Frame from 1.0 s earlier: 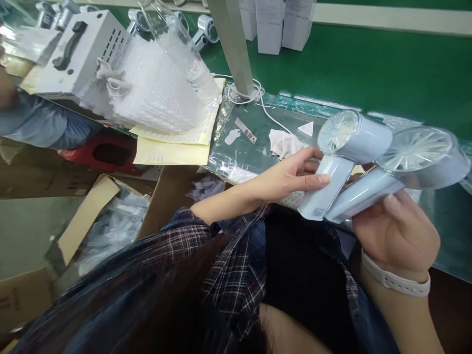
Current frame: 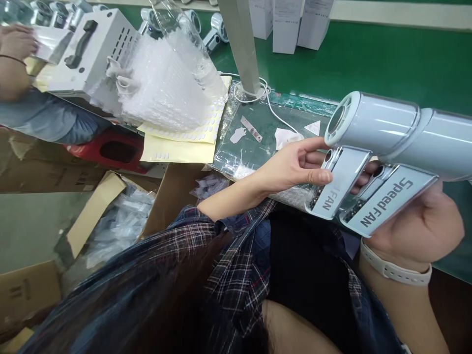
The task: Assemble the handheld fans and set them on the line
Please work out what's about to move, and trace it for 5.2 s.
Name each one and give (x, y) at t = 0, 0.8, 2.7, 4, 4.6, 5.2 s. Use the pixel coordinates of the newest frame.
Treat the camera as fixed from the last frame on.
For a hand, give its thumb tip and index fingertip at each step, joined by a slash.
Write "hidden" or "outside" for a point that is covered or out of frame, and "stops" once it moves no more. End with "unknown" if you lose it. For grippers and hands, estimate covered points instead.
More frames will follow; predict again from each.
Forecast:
light blue handheld fan: (358, 146) (339, 155) (348, 134) hidden outside (436, 224)
light blue handheld fan: (417, 169) (385, 171) outside outside stops
bubble wrap bag: (419, 168) (419, 168) (419, 168) (401, 167) (374, 161) (361, 148)
left hand: (344, 180)/(349, 148) (344, 169)/(340, 160) (379, 139)/(362, 114) (387, 212)/(394, 201) (378, 109)/(391, 104) (381, 186)/(390, 184)
right hand: (432, 173)/(401, 157) (377, 173)/(363, 167) (454, 176)/outside unknown

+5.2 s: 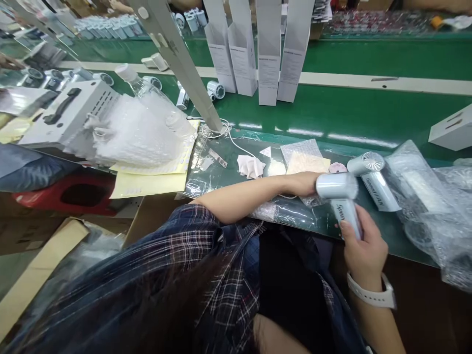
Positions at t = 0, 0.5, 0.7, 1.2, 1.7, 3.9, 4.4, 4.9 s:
light blue handheld fan: (357, 212) (328, 213) (337, 191) (274, 177) (308, 36) hidden hidden hidden
bubble wrap bag: (304, 163) (292, 158) (310, 150) (261, 171) (303, 26) (311, 47) stops
bubble wrap bag: hidden hidden hidden hidden hidden (133, 123) (241, 148) (253, 158)
left hand: (323, 190)/(329, 187) (321, 194)/(357, 184) (320, 187)/(362, 169) (259, 145)/(280, 96) (129, 135)/(126, 128) (121, 116)/(110, 124) (279, 151)/(286, 138) (287, 176)/(294, 173)

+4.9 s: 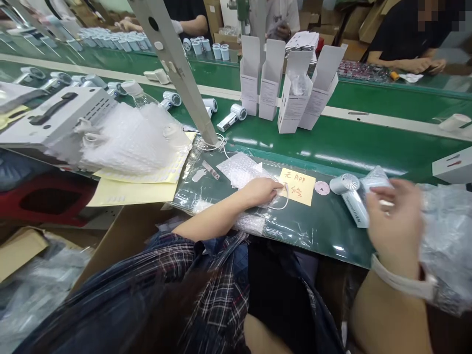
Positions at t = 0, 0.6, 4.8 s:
light blue handheld fan: (350, 195) (289, 191) hidden
bubble wrap bag: (245, 172) (242, 180) (315, 80)
left hand: (276, 191)/(283, 189) (270, 175)/(276, 164) (260, 178)/(262, 168)
right hand: (360, 196)/(370, 188) (287, 203)/(293, 196) unknown

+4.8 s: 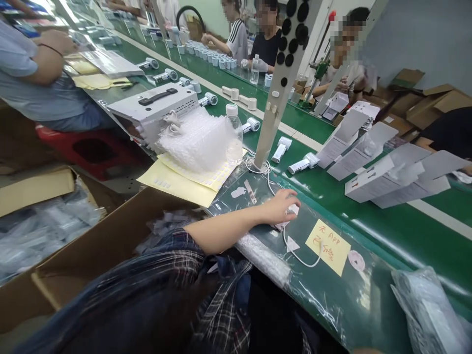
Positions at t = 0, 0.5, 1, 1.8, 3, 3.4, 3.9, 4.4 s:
light blue handheld fan: (305, 163) (305, 163) (313, 163) (305, 157) (325, 195) (349, 197) (321, 190) (313, 189)
light blue handheld fan: (282, 148) (282, 148) (282, 148) (298, 149) (310, 190) (328, 183) (299, 185) (293, 189)
white charging cable: (289, 246) (289, 246) (291, 244) (294, 241) (296, 227) (294, 250) (275, 240) (274, 258)
left hand: (295, 219)/(299, 210) (286, 201)/(291, 198) (313, 172)/(309, 165) (304, 170)/(300, 161) (318, 175)/(319, 195) (316, 165)/(335, 192) (278, 173)/(311, 201) (281, 179)/(301, 207)

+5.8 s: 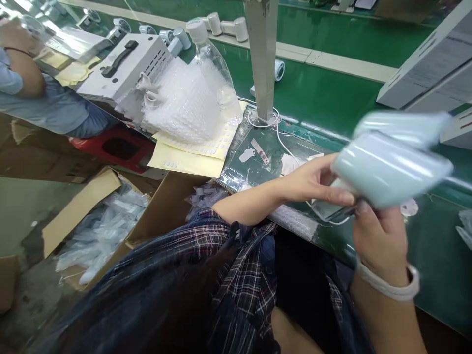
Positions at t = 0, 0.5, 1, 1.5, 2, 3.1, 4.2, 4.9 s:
light blue handheld fan: (398, 133) (401, 194) (385, 191) (391, 192) (378, 192) (271, 159) (295, 192) (279, 189)
light blue handheld fan: (376, 175) (341, 164) (345, 170) (344, 169) (337, 170) (252, 158) (278, 178) (262, 179)
white wiping cloth: (294, 163) (294, 163) (294, 163) (294, 163) (294, 163) (294, 163) (310, 168) (311, 138)
left hand: (353, 199)/(360, 175) (344, 207)/(340, 176) (343, 216)/(338, 184) (342, 211)/(335, 183) (332, 201)/(327, 178) (233, 152)/(265, 171) (262, 164)/(281, 201) (242, 168)/(266, 199)
right hand: (358, 200)/(365, 181) (362, 215)/(362, 202) (349, 215)/(351, 201) (353, 216)/(350, 203) (351, 207)/(345, 196) (302, 165)/(304, 164) (301, 158)/(291, 148) (297, 135)/(309, 122)

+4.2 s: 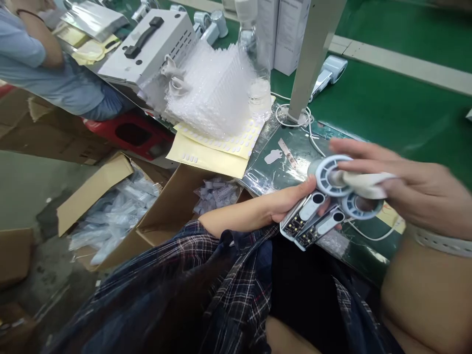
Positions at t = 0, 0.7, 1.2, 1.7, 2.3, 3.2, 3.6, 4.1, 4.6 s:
light blue handheld fan: (347, 209) (326, 203) (433, 236) outside outside (430, 220) outside (454, 237) outside
light blue handheld fan: (323, 190) (303, 188) (393, 192) outside (439, 229) (374, 193) (398, 204) (405, 216) (384, 246)
white wiping cloth: (365, 183) (353, 144) (320, 165) stops
left hand: (309, 173)/(319, 214) (285, 174)/(301, 209) (403, 221)/(390, 203) outside/(460, 246) (454, 243)/(411, 224) (398, 239)/(384, 215) (393, 214)/(391, 210) (406, 238)/(367, 208) (382, 252)/(398, 244)
right hand: (371, 173)/(344, 156) (345, 140)/(356, 126) (413, 266)/(406, 231) outside outside/(440, 246) (429, 228)/(388, 209) outside/(435, 239) (440, 242)/(433, 220) (393, 285)/(447, 260)

